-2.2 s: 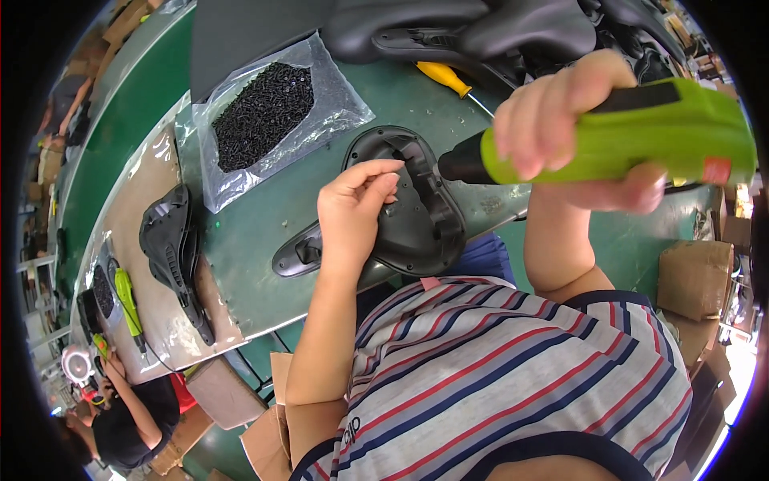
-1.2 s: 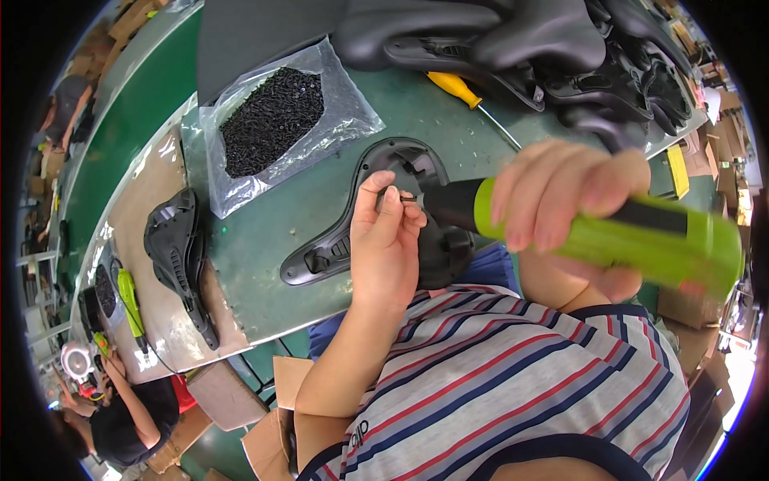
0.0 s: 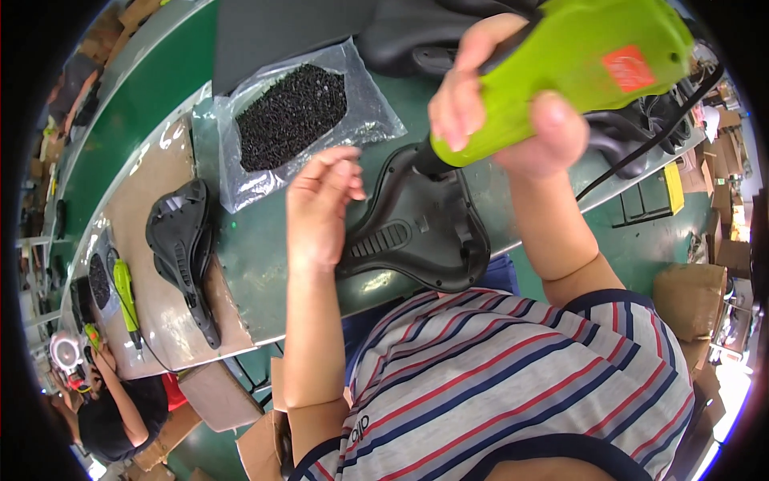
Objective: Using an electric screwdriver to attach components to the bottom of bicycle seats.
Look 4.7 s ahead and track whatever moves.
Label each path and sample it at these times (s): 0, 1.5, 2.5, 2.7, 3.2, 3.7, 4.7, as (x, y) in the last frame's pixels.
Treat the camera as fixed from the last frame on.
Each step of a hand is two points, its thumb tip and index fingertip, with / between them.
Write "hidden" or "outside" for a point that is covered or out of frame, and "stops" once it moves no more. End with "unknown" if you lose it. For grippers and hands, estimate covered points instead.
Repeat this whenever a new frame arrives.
green electric screwdriver: (553, 78) (544, 266) (613, 204) (604, 169) (609, 175) (620, 236) (644, 256)
left hand: (348, 161)/(353, 155) (457, 174)/(450, 169) (446, 169)/(451, 191) (442, 187)/(452, 213) (445, 190)/(455, 213) (453, 194)/(460, 219) (282, 136)/(274, 134)
right hand: (566, 111)/(462, 50) (529, 334)/(477, 255) (678, 224)/(647, 158) (661, 171)/(630, 124) (651, 177)/(623, 133) (646, 281)/(634, 203) (655, 308)/(618, 232)

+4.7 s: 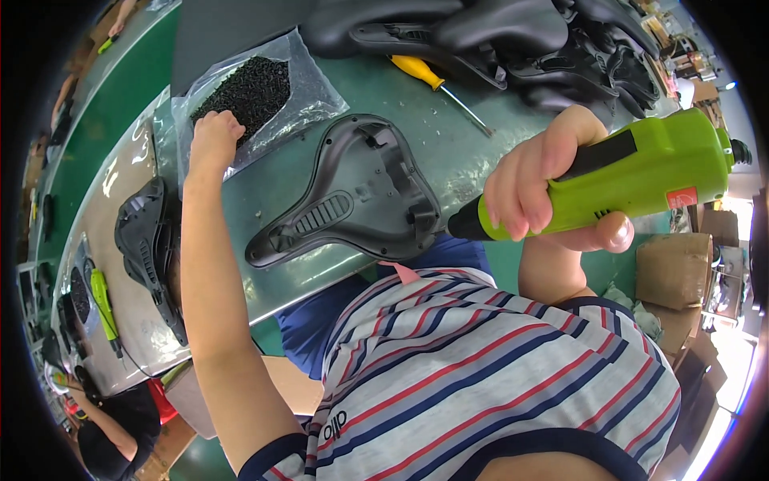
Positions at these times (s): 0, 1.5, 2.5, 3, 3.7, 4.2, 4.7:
green electric screwdriver: (601, 180) (570, 253) (553, 146) (556, 154) (627, 172) (609, 199) (593, 221)
left hand: (240, 127)/(232, 126) (409, 128)/(408, 132) (406, 151)/(420, 177) (399, 148)/(416, 169) (392, 159)/(397, 164) (399, 169)/(396, 171) (394, 169)/(396, 166)
right hand: (628, 243)/(562, 156) (504, 334)/(466, 273) (626, 164)/(594, 113) (619, 187)/(590, 127) (670, 216)/(630, 127) (580, 258)/(534, 172) (556, 296)/(515, 198)

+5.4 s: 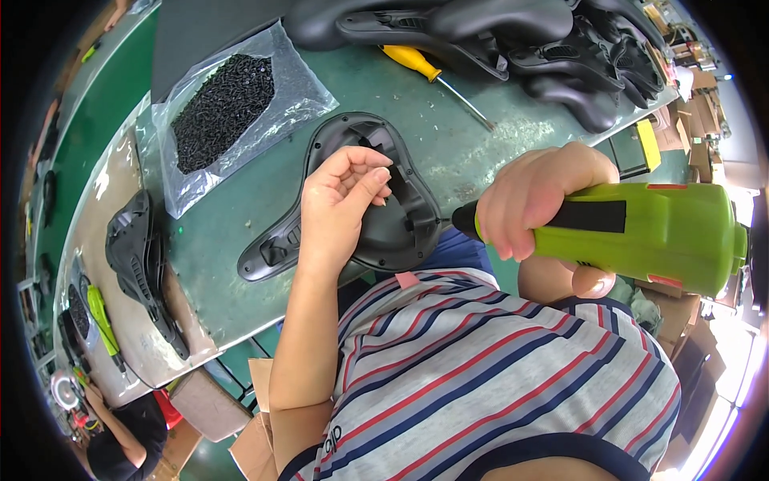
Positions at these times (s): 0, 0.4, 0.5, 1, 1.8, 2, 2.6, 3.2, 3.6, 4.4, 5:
green electric screwdriver: (607, 228) (591, 227) (586, 217) (606, 209) (576, 152) (524, 62) outside (318, 49) (333, 61) (561, 71) (578, 22)
left hand: (384, 172)/(387, 164) (384, 174)/(387, 164) (383, 174)/(385, 164) (383, 173)/(384, 165) (345, 174)/(352, 174) (306, 157)/(299, 145) (230, 134)/(225, 137) (380, 206)/(389, 195) (356, 188)/(360, 176) (326, 180)/(326, 165) (367, 183)/(384, 181)
right hand: (576, 302)/(532, 207) (574, 311)/(515, 225) (553, 302)/(499, 222) (613, 296)/(561, 210) (637, 259)/(606, 130) (610, 116)/(506, 11) (325, 33)/(287, 13) (291, 134)/(270, 96) (285, 162)/(264, 105) (579, 111)/(494, 46) (571, 39)/outside

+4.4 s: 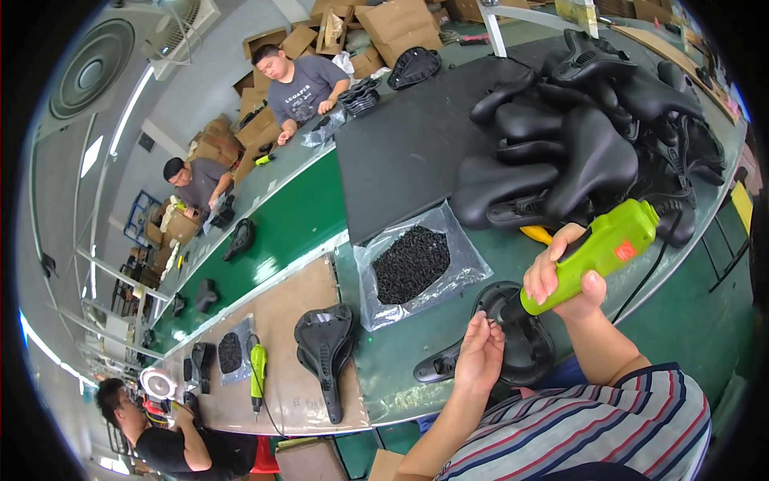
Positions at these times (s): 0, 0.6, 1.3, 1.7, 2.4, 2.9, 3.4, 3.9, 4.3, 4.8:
green electric screwdriver: (589, 259) (595, 222) (523, 214) (495, 221) (568, 233) (587, 250) (598, 247) (572, 215) (554, 226) (542, 216)
left hand: (483, 323)/(484, 314) (509, 327)/(520, 325) (521, 337)/(518, 339) (522, 340)/(518, 342) (483, 318)/(491, 321) (491, 318)/(501, 322) (491, 311)/(502, 318) (484, 318)/(470, 297) stops
right hand: (594, 281)/(559, 253) (586, 243)/(554, 212) (501, 253)/(487, 230) (479, 265)/(466, 237) (601, 225)/(553, 215) (608, 247)/(569, 231) (621, 256)/(575, 233) (547, 242)/(533, 218) (527, 260)/(518, 232) (531, 257)/(508, 237)

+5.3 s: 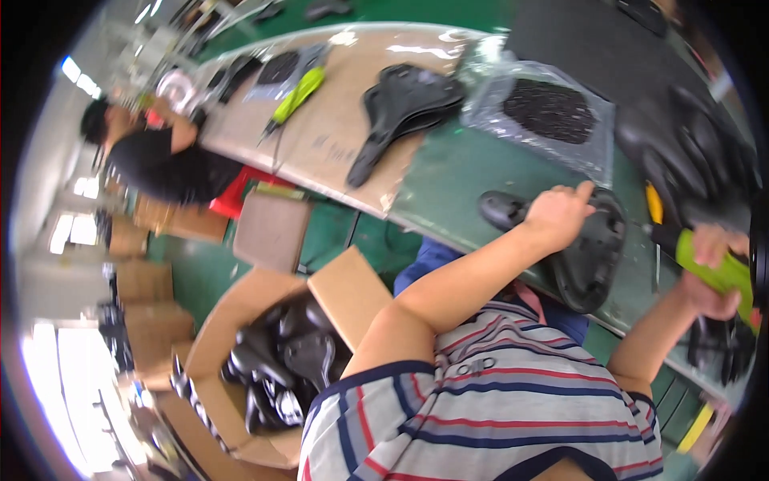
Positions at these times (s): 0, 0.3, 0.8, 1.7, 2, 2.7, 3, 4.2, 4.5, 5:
green electric screwdriver: (711, 265) (706, 234) (670, 201) (637, 211) (637, 204) (627, 181) (635, 190) (681, 224) (689, 264) (686, 240)
black bicycle seat: (577, 240) (465, 215) (235, 364) hidden hidden hidden hidden hidden hidden hidden
black bicycle seat: (327, 10) (327, 10) (327, 10) (327, 10) (327, 10) outside outside (557, 222) stops
left hand: (585, 209)/(580, 185) (429, 173)/(419, 156) (204, 389)/(206, 388) (382, 33)/(372, 31) (390, 16)/(376, 6) (387, 16)/(373, 7) (395, 10)/outside (455, 191)/(471, 204) (402, 135)/(388, 107) (389, 126)/(388, 105)
right hand: (729, 304)/(731, 244) (735, 259)/(727, 214) (676, 197)/(659, 167) (615, 218)/(620, 196) (625, 206)/(630, 204) (608, 172)/(624, 178) (628, 179)/(641, 191) (674, 227)/(670, 200) (674, 260)/(676, 233) (670, 233)/(672, 215)

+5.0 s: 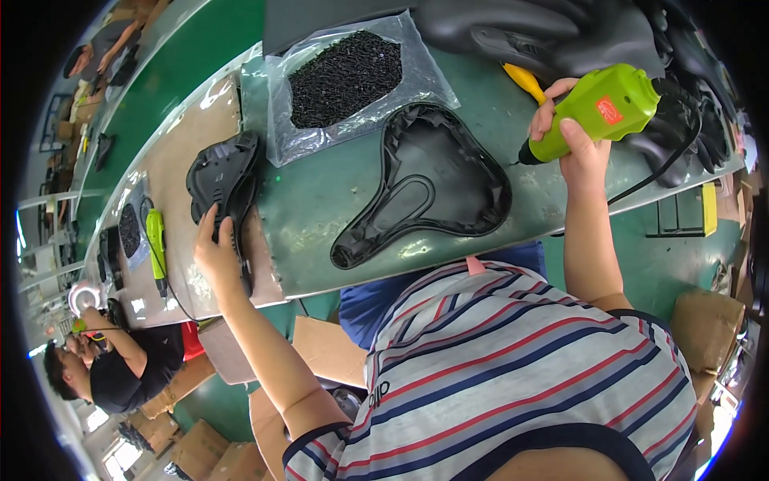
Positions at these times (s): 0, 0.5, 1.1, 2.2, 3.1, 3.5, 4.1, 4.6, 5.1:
green electric screwdriver: (589, 114) (606, 122) (607, 118) (626, 149) (557, 107) (555, 121) (633, 129) (618, 173) (606, 98)
black bicycle seat: (427, 186) (427, 186) (427, 186) (464, 183) (476, 183) stops
black plastic seat base shell: (223, 192) (223, 189) (444, 171) (465, 175) (478, 178) stops
left hand: (226, 221)/(212, 204) (216, 225)/(208, 199) (383, 236)/(418, 199) (422, 218)/(443, 190) (338, 101)/(332, 98) (389, 94)/(397, 107) (454, 129)/(469, 156) (459, 127)/(471, 149) (432, 128)/(451, 121)
right hand: (562, 122)/(553, 93) (580, 128)/(563, 93) (592, 113)/(578, 92) (655, 185)/(608, 105) (509, 153)/(493, 99) (513, 163)/(499, 105) (699, 158)/(654, 77) (657, 221)/(628, 129) (671, 114)/(629, 49)

